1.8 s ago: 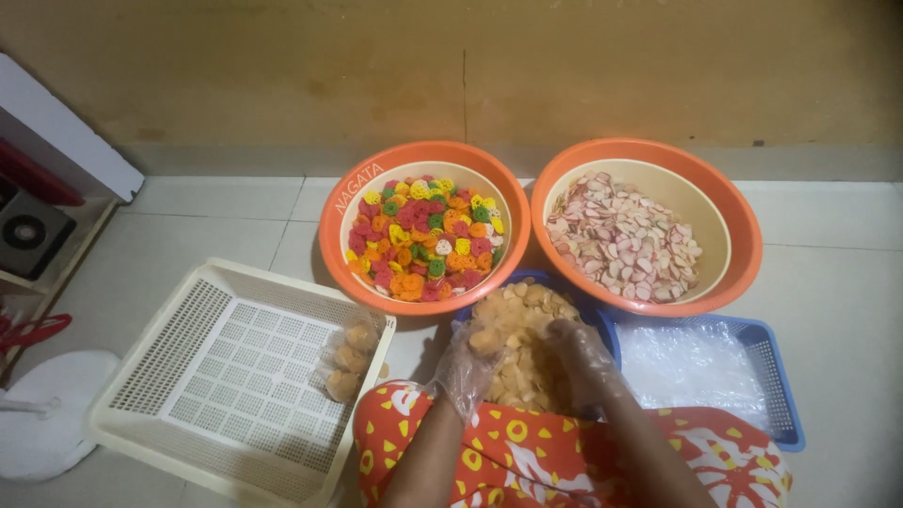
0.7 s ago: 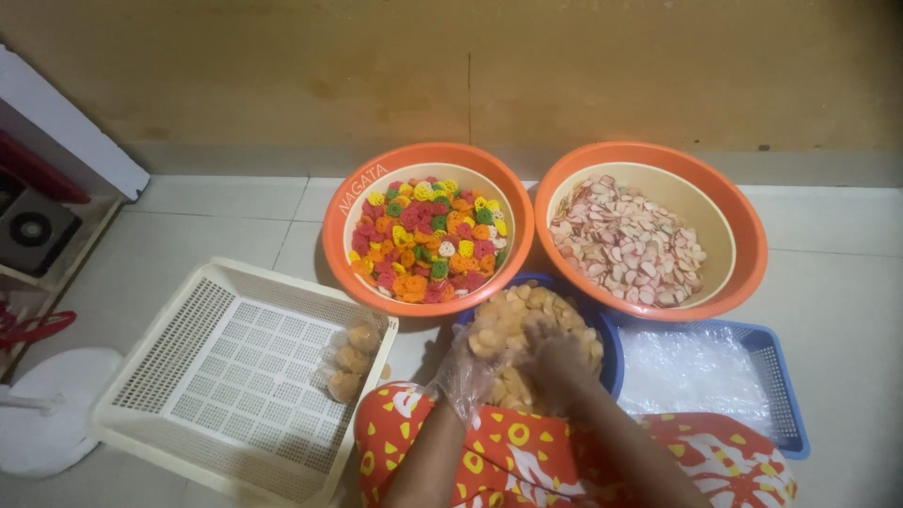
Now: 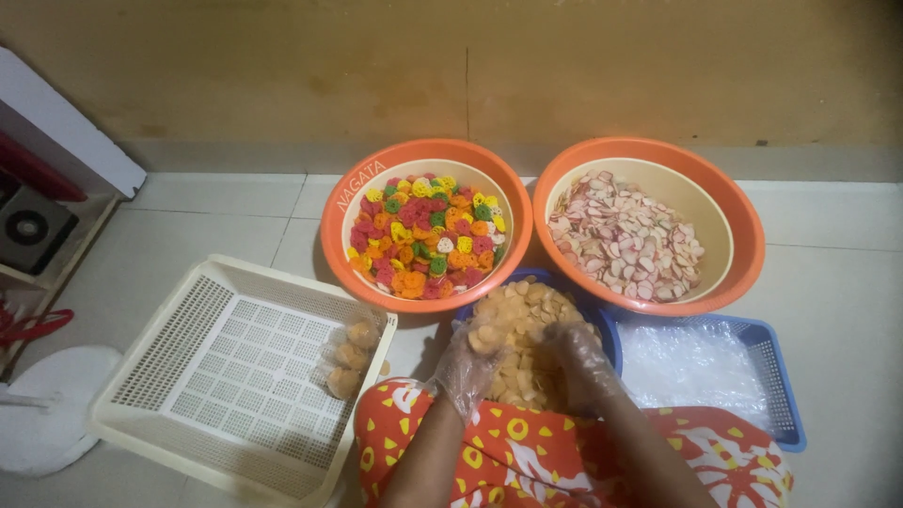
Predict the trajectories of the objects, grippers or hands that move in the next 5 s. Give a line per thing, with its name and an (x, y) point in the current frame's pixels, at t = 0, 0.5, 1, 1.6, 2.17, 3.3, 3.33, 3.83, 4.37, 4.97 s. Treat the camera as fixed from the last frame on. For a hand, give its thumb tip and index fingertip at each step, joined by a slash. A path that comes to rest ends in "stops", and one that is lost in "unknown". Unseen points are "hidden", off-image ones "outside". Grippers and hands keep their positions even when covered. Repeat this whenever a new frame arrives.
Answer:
left hand: (515, 353)/(499, 343) (512, 354)/(507, 336) (491, 361)/(499, 340) (501, 334)/(496, 325) (509, 341)/(504, 338) (496, 359)/(487, 342) (509, 358)/(488, 334) (459, 355)/(455, 348) (461, 334)/(463, 325) (475, 321)/(483, 320)
right hand: (538, 341)/(542, 334) (514, 304)/(511, 299) (522, 341)/(526, 347) (530, 359)/(533, 370) (528, 306)/(522, 296) (538, 343)/(528, 353) (545, 345)/(537, 356) (544, 311)/(545, 297) (542, 301)/(543, 292) (585, 397)/(581, 378)

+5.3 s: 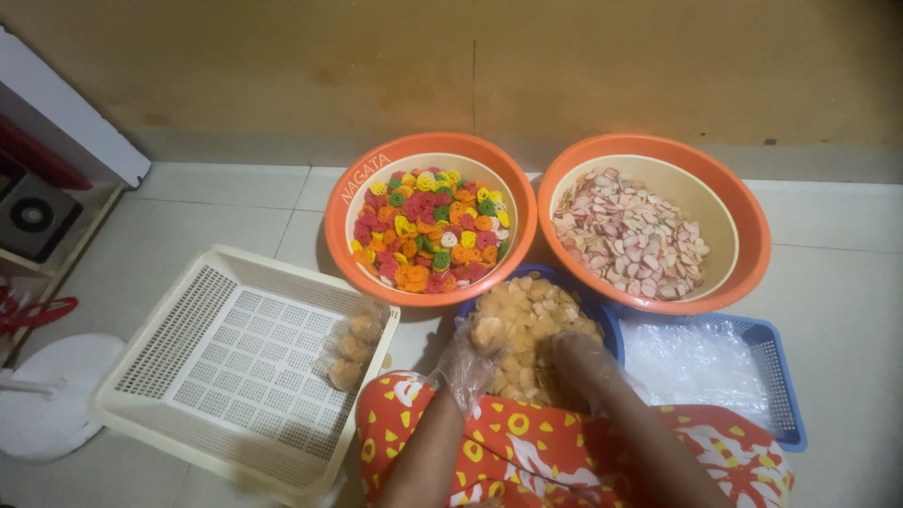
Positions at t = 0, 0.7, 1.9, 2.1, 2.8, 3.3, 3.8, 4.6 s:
small clear plastic bag of tan crackers: (488, 330) (493, 328) (490, 328) (489, 329) (491, 325) (495, 331) (511, 327) (500, 317)
left hand: (478, 322)/(474, 336) (514, 352)/(513, 353) (469, 363)/(481, 350) (465, 330)/(469, 327) (487, 312)/(496, 318) (492, 318)/(501, 317) (490, 320)/(500, 315) (468, 355)/(493, 338)
right hand: (558, 361)/(567, 371) (548, 307)/(558, 303) (529, 371)/(536, 374) (536, 352)/(536, 364) (575, 326)/(562, 318) (547, 318)/(557, 326) (510, 368)/(534, 349) (531, 347)/(534, 358)

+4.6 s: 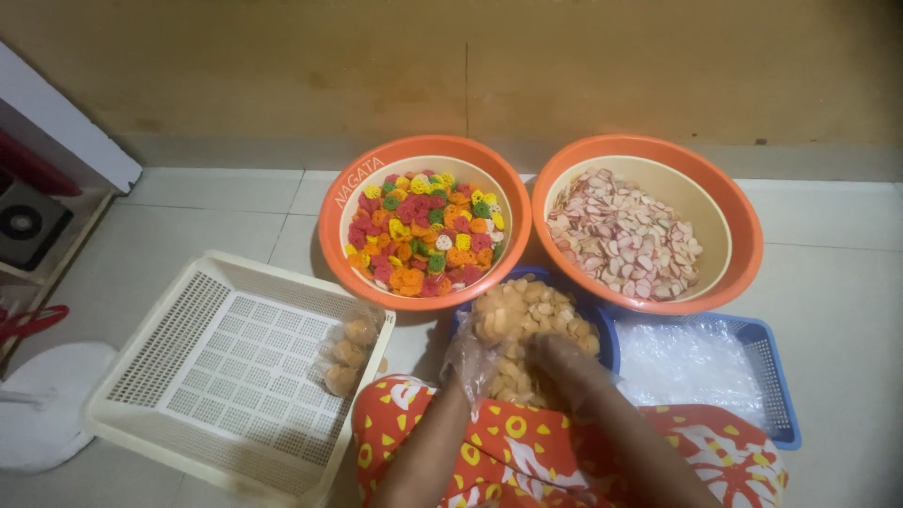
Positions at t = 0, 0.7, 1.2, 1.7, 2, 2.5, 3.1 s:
left hand: (463, 356)/(488, 338) (488, 308)/(489, 313) (475, 326)/(481, 317) (486, 330)/(486, 318) (478, 326)/(484, 317) (453, 324)/(459, 311) (437, 327)/(450, 320)
right hand: (526, 347)/(528, 357) (507, 299)/(516, 275) (548, 350)/(548, 354) (532, 339)/(543, 344) (542, 310)/(541, 314) (518, 297)/(518, 278) (519, 324)/(522, 319)

